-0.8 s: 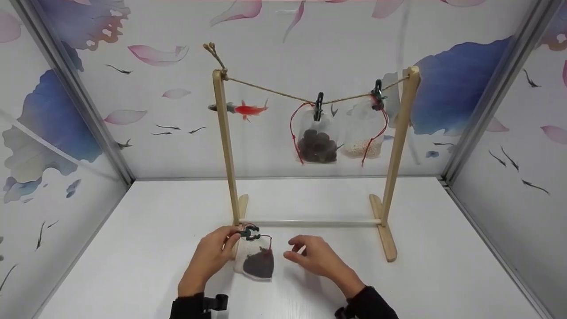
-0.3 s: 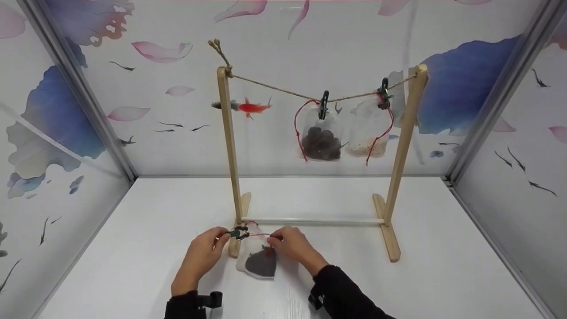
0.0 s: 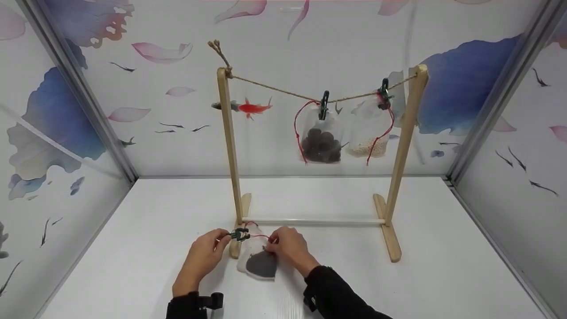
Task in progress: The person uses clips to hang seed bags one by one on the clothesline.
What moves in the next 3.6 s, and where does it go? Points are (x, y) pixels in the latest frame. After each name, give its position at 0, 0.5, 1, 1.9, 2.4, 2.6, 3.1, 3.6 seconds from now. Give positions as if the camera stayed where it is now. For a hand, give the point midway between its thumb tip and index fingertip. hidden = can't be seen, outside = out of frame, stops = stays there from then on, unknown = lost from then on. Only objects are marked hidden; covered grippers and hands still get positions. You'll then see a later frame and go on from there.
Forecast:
dark green clip: (239, 235) (240, 233) (237, 194) (242, 101) (254, 82) (255, 81) (258, 91) (261, 91)
white bag of fine black seeds with red drawstring: (259, 258) (259, 261) (281, 212) (282, 135) (278, 124) (281, 117) (280, 122) (277, 126)
left hand: (236, 238) (237, 237) (231, 198) (234, 106) (244, 86) (239, 81) (248, 89) (260, 90)
right hand: (272, 248) (273, 250) (286, 206) (294, 114) (290, 101) (288, 95) (284, 93) (285, 103)

